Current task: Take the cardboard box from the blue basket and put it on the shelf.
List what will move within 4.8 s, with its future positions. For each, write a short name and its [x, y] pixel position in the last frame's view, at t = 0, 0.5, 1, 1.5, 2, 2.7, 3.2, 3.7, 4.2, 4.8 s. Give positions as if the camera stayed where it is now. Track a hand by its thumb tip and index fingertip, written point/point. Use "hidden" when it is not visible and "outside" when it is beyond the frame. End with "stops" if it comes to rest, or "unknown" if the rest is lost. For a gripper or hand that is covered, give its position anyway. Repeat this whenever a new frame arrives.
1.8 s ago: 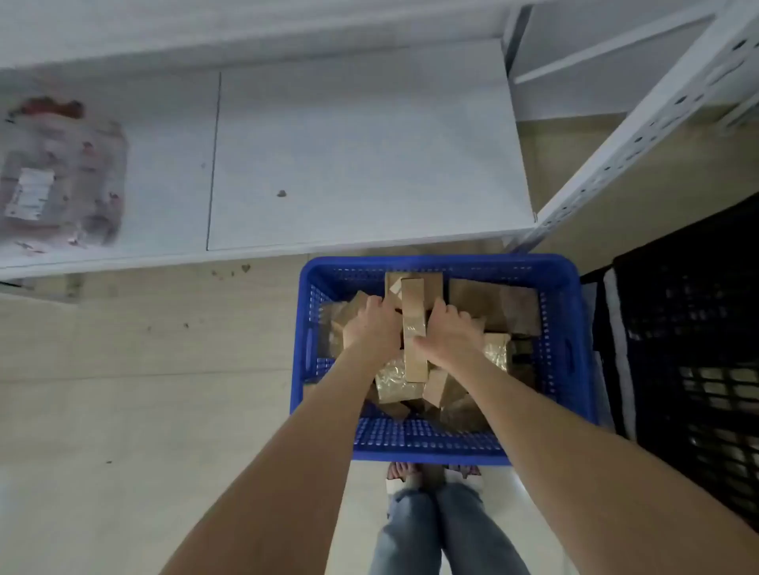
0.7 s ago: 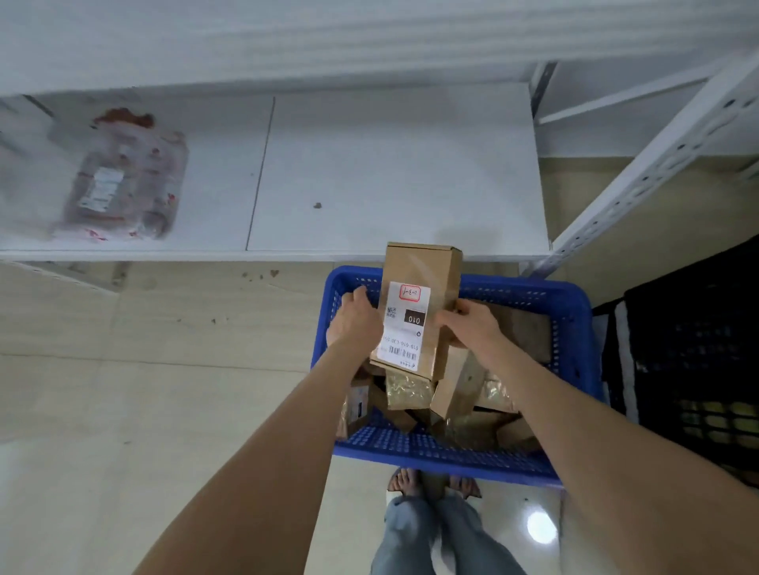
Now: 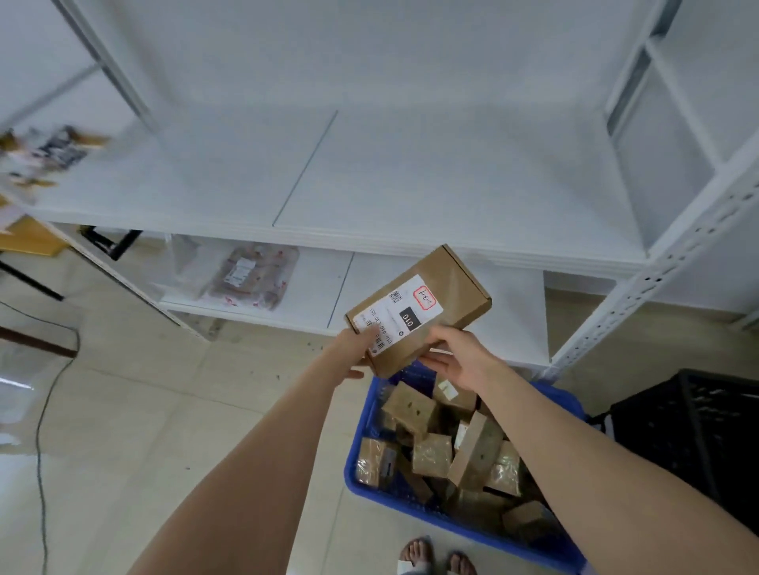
flat cardboard box with 010 label: [419, 311] [395, 301] [373, 264] [356, 273] [314, 272] [219, 228] [178, 178] [162, 162] [147, 174] [146, 180]
left hand: [374, 327]/[369, 338] [331, 249]/[341, 245] [312, 222]/[306, 226] [288, 234]/[288, 216] [216, 235]/[229, 212] [90, 181]/[103, 159] [53, 123]/[63, 103] [35, 99]/[42, 84] [16, 123]/[17, 102] [23, 139]/[17, 113]
right hand: [423, 341]/[420, 327] [448, 284]/[447, 295] [435, 300]/[426, 295] [410, 327]/[412, 318] [320, 332]/[332, 326] [179, 272]/[195, 267] [139, 207]/[154, 202] [102, 189]/[113, 186] [95, 198]/[108, 198] [98, 202]/[108, 201]

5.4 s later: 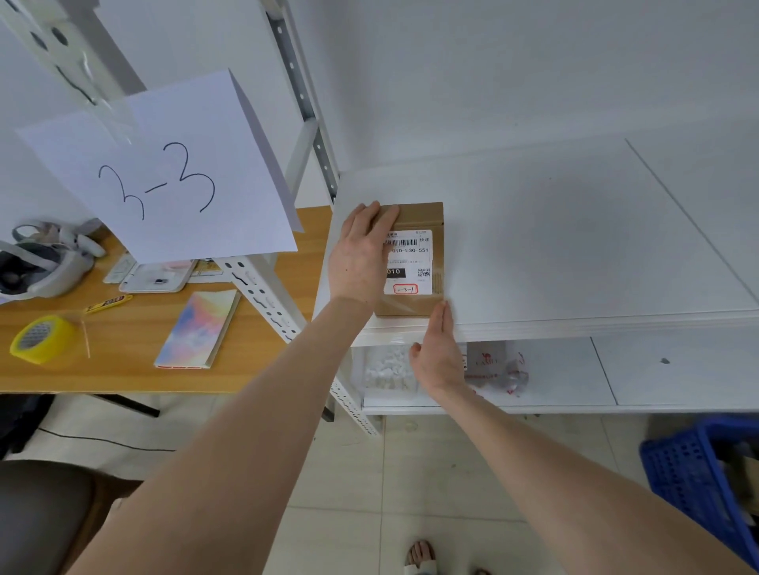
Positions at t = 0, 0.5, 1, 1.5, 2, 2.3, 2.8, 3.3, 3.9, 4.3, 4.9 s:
flat cardboard box with 010 label: [408, 261] [407, 243] [406, 226] [405, 224] [400, 212] [412, 234] stops
left hand: [380, 244]/[389, 208] [374, 224]/[389, 187] [375, 198]/[387, 165] [377, 209]/[387, 160] [430, 256]/[446, 208] [531, 285]/[551, 239] outside outside outside outside outside
right hand: [421, 344]/[446, 303] [418, 318]/[441, 281] [416, 295]/[439, 260] [423, 296]/[433, 261] [467, 299]/[483, 258] [572, 321]/[600, 280] outside outside outside outside outside

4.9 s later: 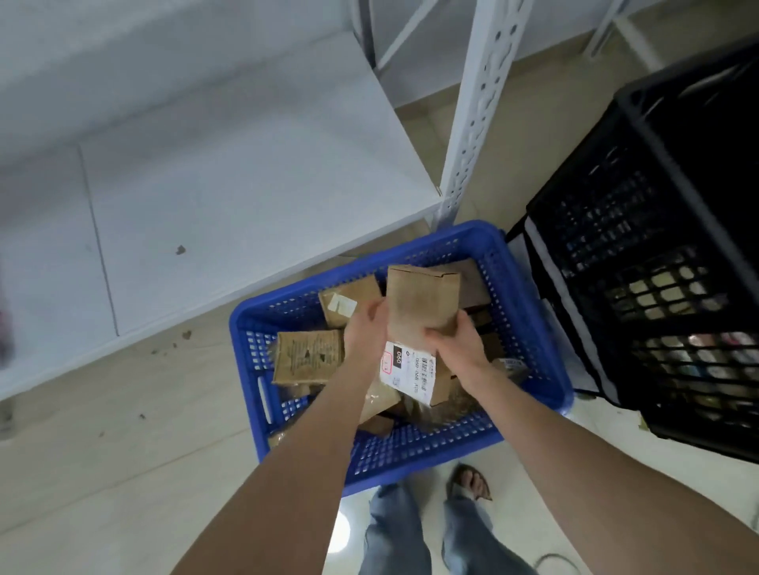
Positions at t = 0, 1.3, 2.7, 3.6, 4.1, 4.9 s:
flat cardboard box with 060 label: [420, 333] [180, 117] [46, 19] outside outside outside
right hand: [423, 332]/[437, 313] outside unknown

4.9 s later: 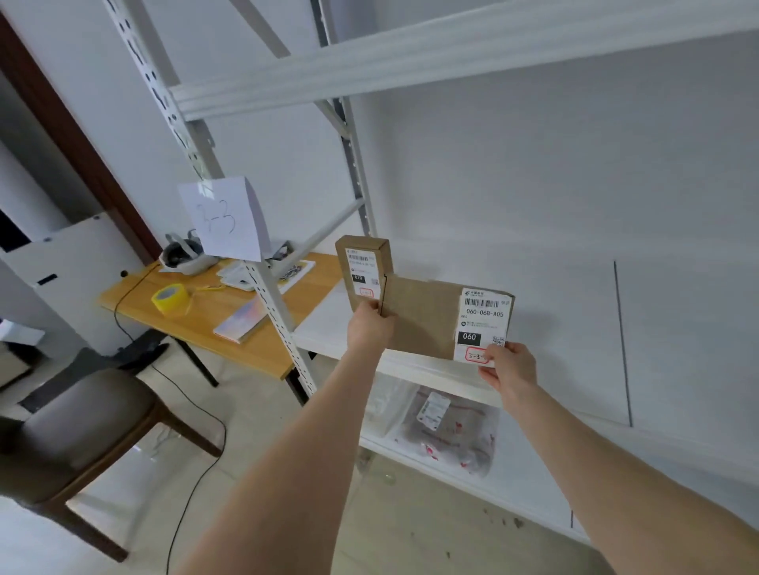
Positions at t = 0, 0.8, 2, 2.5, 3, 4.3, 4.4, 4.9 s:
flat cardboard box with 060 label: [446, 321] [456, 332] [448, 342] [448, 342] [452, 333] [459, 321] [460, 319] [459, 314]
left hand: [390, 315]/[380, 305] [383, 314]/[389, 294] [406, 338]/[431, 315] [405, 339]/[432, 313] [413, 328]/[437, 301] [416, 312]/[443, 288] [416, 309]/[444, 287] [415, 301]/[444, 281]
right hand: [484, 356]/[492, 346] [473, 365]/[481, 361] [458, 384]/[477, 361] [432, 385]/[468, 361] [433, 370]/[462, 341] [468, 349]/[492, 332] [468, 348]/[492, 330] [464, 342]/[495, 327]

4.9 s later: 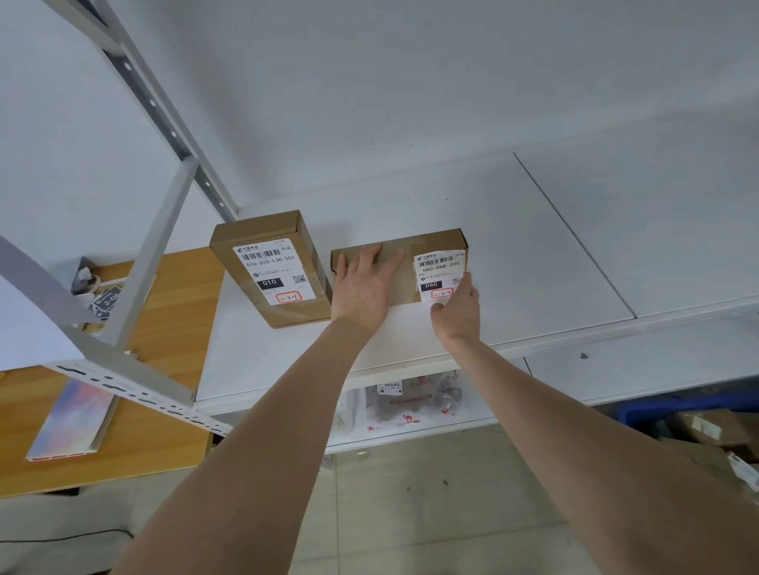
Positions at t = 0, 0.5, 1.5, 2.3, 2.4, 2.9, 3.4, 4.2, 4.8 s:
left hand: [369, 283]/[396, 242] [368, 284]/[394, 242] [365, 289]/[392, 242] [482, 336]/[498, 294] [502, 347]/[520, 304] [642, 399]/[660, 359] outside outside [710, 469]/[669, 449]
right hand: [444, 306]/[467, 272] [439, 306]/[467, 271] [438, 315]/[461, 275] [531, 342]/[542, 290] [551, 351]/[562, 301] [678, 409]/[699, 361] outside outside [733, 467]/[728, 446]

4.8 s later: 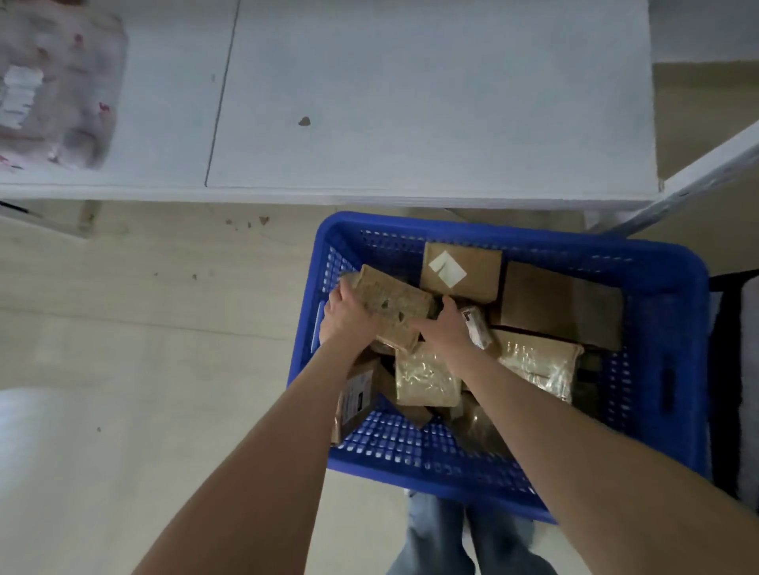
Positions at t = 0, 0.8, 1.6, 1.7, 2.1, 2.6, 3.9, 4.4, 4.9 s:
small taped cardboard box: [391, 307] [307, 240] hidden hidden hidden hidden hidden hidden hidden
left hand: [374, 311]/[346, 277] [152, 199]/[181, 195] unknown
right hand: [406, 316]/[447, 294] [392, 107]/[383, 199] unknown

